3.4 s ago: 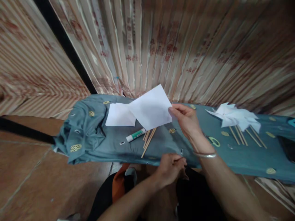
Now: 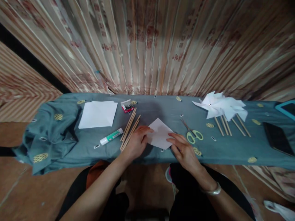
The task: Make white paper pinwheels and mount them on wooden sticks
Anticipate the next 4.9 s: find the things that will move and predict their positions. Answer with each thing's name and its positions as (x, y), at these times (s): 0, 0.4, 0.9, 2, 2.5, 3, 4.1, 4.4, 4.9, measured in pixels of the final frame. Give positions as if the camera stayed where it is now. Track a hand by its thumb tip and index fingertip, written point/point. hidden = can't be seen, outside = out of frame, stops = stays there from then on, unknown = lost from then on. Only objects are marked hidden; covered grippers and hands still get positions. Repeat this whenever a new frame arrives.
left hand: (146, 135)/(155, 132) (158, 147)/(160, 144) (153, 140)/(153, 131) (164, 158)/(166, 144) (164, 160)/(165, 144) (163, 160)/(165, 145) (163, 161)/(165, 145) (163, 160)/(165, 145) (163, 158)/(165, 142)
right hand: (172, 144)/(166, 141) (172, 144)/(169, 142) (170, 133)/(169, 133) (169, 131)/(168, 131) (168, 130)/(168, 131) (168, 130)/(167, 129) (166, 135)/(171, 126) (170, 138)/(177, 127) (184, 138)/(186, 128)

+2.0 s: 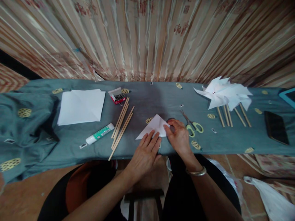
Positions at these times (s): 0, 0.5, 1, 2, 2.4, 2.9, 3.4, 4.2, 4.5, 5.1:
left hand: (160, 154)/(162, 139) (160, 156)/(162, 140) (159, 156)/(161, 140) (159, 157)/(162, 141) (159, 156)/(162, 140) (159, 154)/(162, 137) (153, 154)/(155, 139) (136, 154)/(139, 143) (135, 153)/(138, 145) (136, 143)/(137, 132)
right hand: (166, 125)/(165, 125) (165, 125)/(165, 125) (165, 125)/(164, 123) (162, 130)/(169, 119) (168, 133)/(175, 121) (182, 132)/(185, 121) (169, 133)/(174, 121) (181, 132)/(180, 121) (165, 133)/(167, 123) (162, 133)/(166, 125)

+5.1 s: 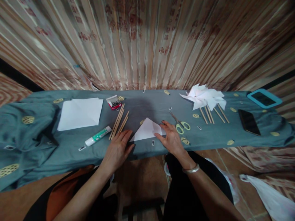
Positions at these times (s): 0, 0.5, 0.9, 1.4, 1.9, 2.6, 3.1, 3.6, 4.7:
white square paper sheet: (147, 131) (148, 132) (147, 132) (148, 131) (150, 127) (151, 126) (150, 122) (149, 122) (147, 140)
left hand: (132, 142)/(133, 133) (134, 139)/(137, 128) (137, 137)/(139, 125) (138, 133)/(142, 127) (145, 132)/(149, 131) (149, 137)/(152, 137) (141, 136)/(147, 133) (145, 136)/(150, 136) (138, 150)/(145, 146)
right hand: (155, 133)/(159, 125) (159, 131)/(158, 129) (159, 130)/(159, 132) (156, 135)/(155, 131) (160, 134)/(156, 134) (160, 136)/(155, 134) (150, 142)/(152, 132) (149, 147)/(150, 129) (157, 149)/(151, 145)

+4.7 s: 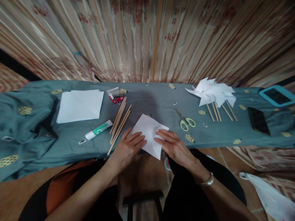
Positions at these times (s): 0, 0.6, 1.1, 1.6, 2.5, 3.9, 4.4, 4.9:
white square paper sheet: (149, 135) (148, 131) (146, 129) stops
left hand: (140, 145)/(147, 142) (142, 143)/(146, 140) (140, 139)/(144, 140) (137, 139)/(139, 139) (135, 136)/(135, 126) (135, 135)/(138, 132) (135, 135)/(138, 132) (136, 135)/(137, 134)
right hand: (160, 145)/(153, 141) (159, 140)/(153, 138) (158, 135)/(156, 135) (156, 133)/(158, 137) (155, 128)/(156, 130) stops

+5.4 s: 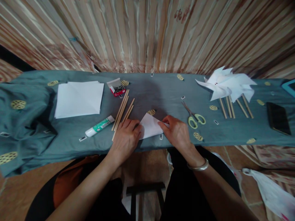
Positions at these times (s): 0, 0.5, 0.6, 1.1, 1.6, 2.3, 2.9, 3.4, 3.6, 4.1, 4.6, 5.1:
white square paper sheet: (149, 127) (151, 127) (151, 126) (153, 125) (154, 127) (151, 128) (150, 127) (150, 128) (151, 128) (151, 129) (151, 124) (156, 122)
left hand: (140, 131)/(142, 128) (142, 133)/(150, 128) (143, 133)/(150, 128) (147, 134)/(151, 128) (145, 136)/(149, 129) (126, 143)/(137, 136) (144, 154)/(151, 141) (133, 156)/(144, 144) (132, 157)/(141, 143) (136, 142)/(139, 126) (138, 133)/(135, 118) (145, 129)/(142, 127)
right hand: (160, 122)/(162, 123) (160, 122)/(161, 121) (159, 128)/(156, 124) (149, 149)/(147, 136) (162, 147)/(161, 133) (168, 146)/(169, 132) (152, 152)/(149, 137) (165, 149)/(168, 133) (173, 145)/(178, 129) (164, 134)/(166, 117) (171, 125)/(166, 123) (180, 123)/(176, 124)

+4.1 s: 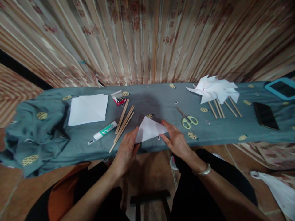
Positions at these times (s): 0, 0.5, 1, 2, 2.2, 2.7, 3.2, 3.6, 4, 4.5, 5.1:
white square paper sheet: (149, 130) (149, 126) (152, 123) (140, 110) (134, 108) (124, 99) (134, 102) stops
green-handled scissors: (186, 118) (186, 118) (186, 118) (183, 117) (173, 117) (155, 133) stops
left hand: (137, 143)/(139, 128) (138, 134)/(135, 122) (143, 129)/(142, 128) (129, 115)/(128, 113) (124, 112)/(123, 111) (116, 107)/(114, 107) (126, 109)/(125, 109) stops
right hand: (161, 134)/(161, 120) (166, 126)/(162, 125) (172, 123)/(168, 124) (183, 122)/(183, 120) (173, 118)/(173, 117) (158, 140)/(148, 131) (158, 139)/(150, 132) (158, 139)/(150, 133) (157, 140)/(149, 134) stops

